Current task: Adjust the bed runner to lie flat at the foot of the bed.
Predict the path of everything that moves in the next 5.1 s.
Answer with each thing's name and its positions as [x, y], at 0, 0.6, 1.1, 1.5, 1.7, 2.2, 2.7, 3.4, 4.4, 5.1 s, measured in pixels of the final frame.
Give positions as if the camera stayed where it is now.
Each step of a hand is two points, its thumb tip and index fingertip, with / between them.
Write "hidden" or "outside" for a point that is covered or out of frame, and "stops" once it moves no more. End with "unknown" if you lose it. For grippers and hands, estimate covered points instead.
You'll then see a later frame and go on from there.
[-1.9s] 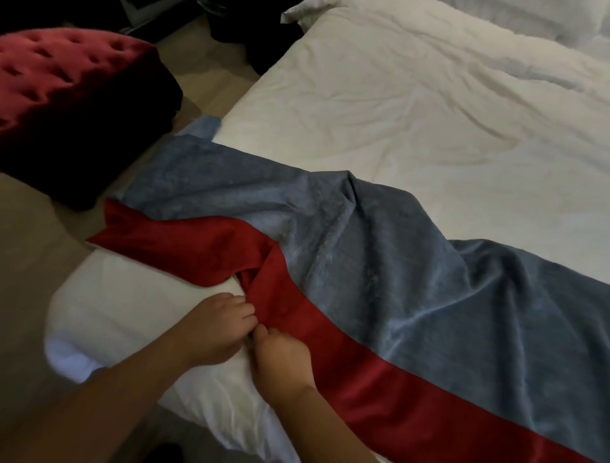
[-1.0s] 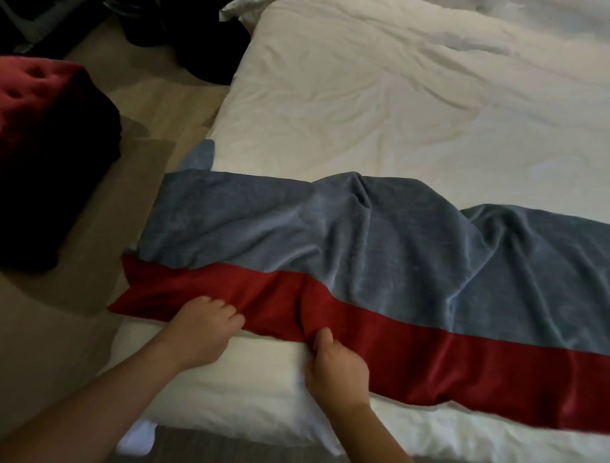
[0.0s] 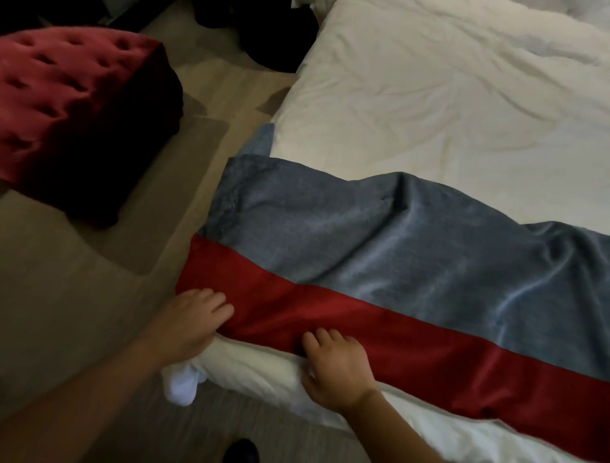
blue-grey bed runner with red stripe: [438, 296] [417, 294] [394, 279] [386, 246] [382, 241] [351, 235] [333, 213] [366, 236] [419, 248] [423, 250]
left hand: [195, 338]/[213, 329] [174, 323]/[184, 313] [177, 263]/[187, 259] [258, 170]/[261, 168] [258, 158]/[262, 157] [256, 158]/[255, 158] [227, 127]/[237, 124] [299, 134]/[298, 137] [345, 147]/[345, 146] [305, 133]/[308, 135]
right hand: [308, 384]/[310, 363] [278, 395]/[268, 368] [273, 272]/[279, 273] [321, 175]/[320, 176] [326, 179]/[319, 182] [309, 181]/[302, 187] [310, 136]/[315, 142] [373, 158]/[375, 163] [445, 178]/[449, 184] [453, 180]/[454, 186]

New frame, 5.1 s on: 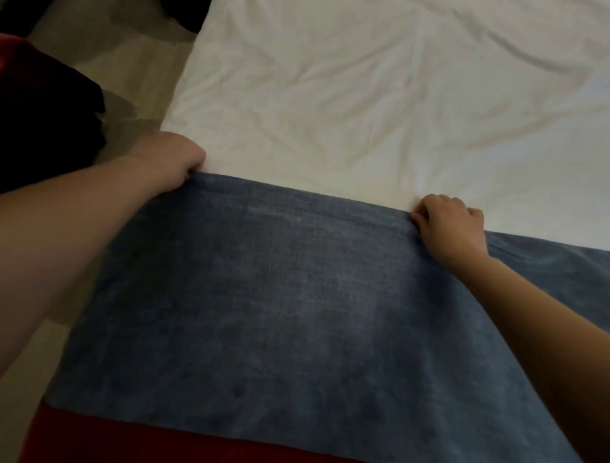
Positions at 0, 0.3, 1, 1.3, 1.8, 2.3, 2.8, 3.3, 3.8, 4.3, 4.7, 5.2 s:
blue-grey bed runner with red stripe: [372, 334] [364, 334] [342, 411] [342, 411] [324, 449] outside [429, 445] outside outside outside outside outside
left hand: [184, 171]/[192, 171] [152, 162]/[167, 160] [113, 378]/[121, 355] outside outside outside outside outside outside outside outside outside
right hand: [416, 208]/[421, 216] [419, 208]/[424, 215] [207, 450]/[213, 418] outside outside outside outside outside outside outside outside outside

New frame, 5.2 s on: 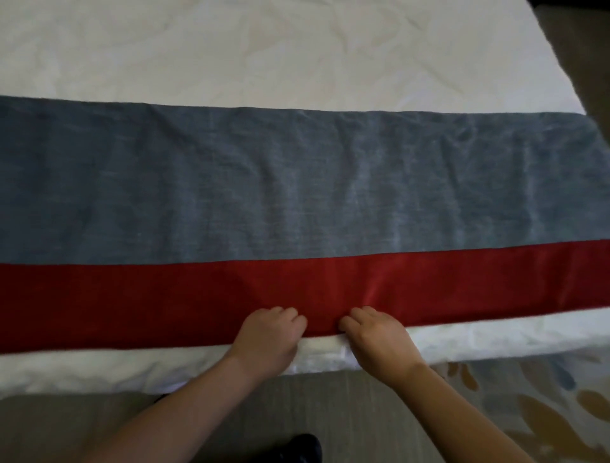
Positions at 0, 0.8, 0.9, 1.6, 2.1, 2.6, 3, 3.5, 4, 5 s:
blue-grey bed runner with red stripe: [276, 224] [298, 222] [298, 222] [201, 197] [194, 186] [204, 186] [237, 190] [292, 198] [341, 200] [376, 187]
left hand: [281, 358]/[288, 351] [340, 270]/[336, 267] [307, 237]/[306, 226] [152, 98]/[164, 99] [159, 100]/[156, 102] [141, 102]/[143, 103] [209, 101]/[209, 106] [280, 104]/[282, 109] [334, 112]/[335, 113] [378, 108]/[373, 113]
right hand: [363, 353]/[353, 342] [404, 294]/[413, 299] [375, 259]/[379, 259] [209, 109]/[201, 102] [202, 103]/[211, 108] [252, 106]/[259, 110] [276, 101]/[288, 113] [319, 103]/[326, 113] [371, 112]/[375, 115] [430, 102]/[437, 116]

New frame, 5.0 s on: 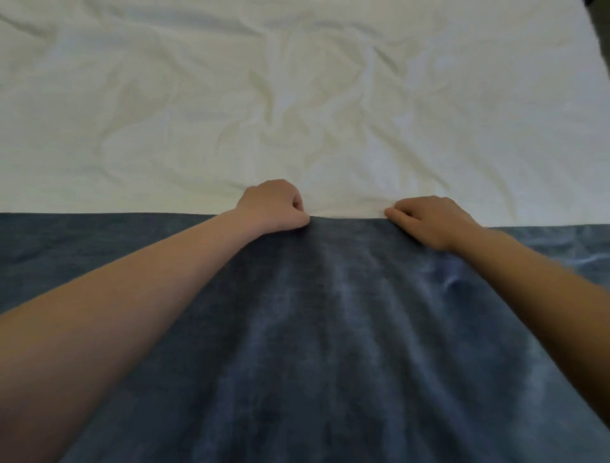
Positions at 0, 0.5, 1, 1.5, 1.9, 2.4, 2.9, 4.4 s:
blue-grey bed runner with red stripe: [286, 348] [378, 351] [432, 345] [455, 343] [449, 349] [446, 370] [446, 370] [48, 346]
left hand: [302, 216]/[297, 221] [398, 216]/[396, 218] [480, 216]/[475, 217] [517, 211]/[514, 217] [502, 212]/[494, 214] [479, 195]/[451, 170] [230, 212]/[219, 180] outside
right hand: [386, 208]/[399, 227] [460, 214]/[466, 219] [560, 222]/[559, 229] outside outside [571, 199]/[578, 174] [316, 208]/[340, 180] [16, 200]/[35, 210]

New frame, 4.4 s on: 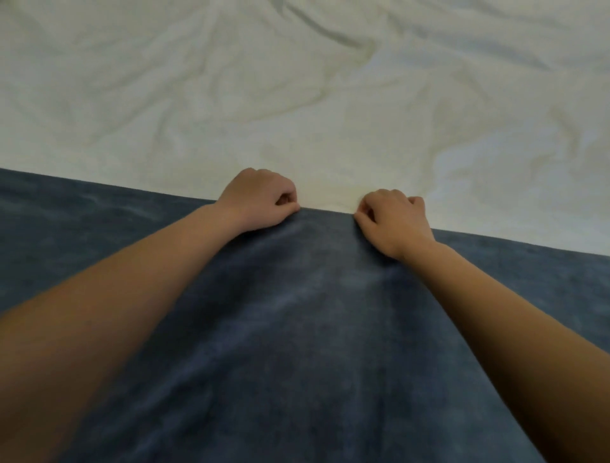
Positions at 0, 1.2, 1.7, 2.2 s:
blue-grey bed runner with red stripe: [310, 344] [170, 311] [120, 302] [109, 295]
left hand: [298, 204]/[292, 207] [53, 163]/[52, 163] outside outside
right hand: [360, 207]/[364, 218] [129, 167]/[147, 175] [72, 161]/[91, 169] [60, 154]/[81, 160]

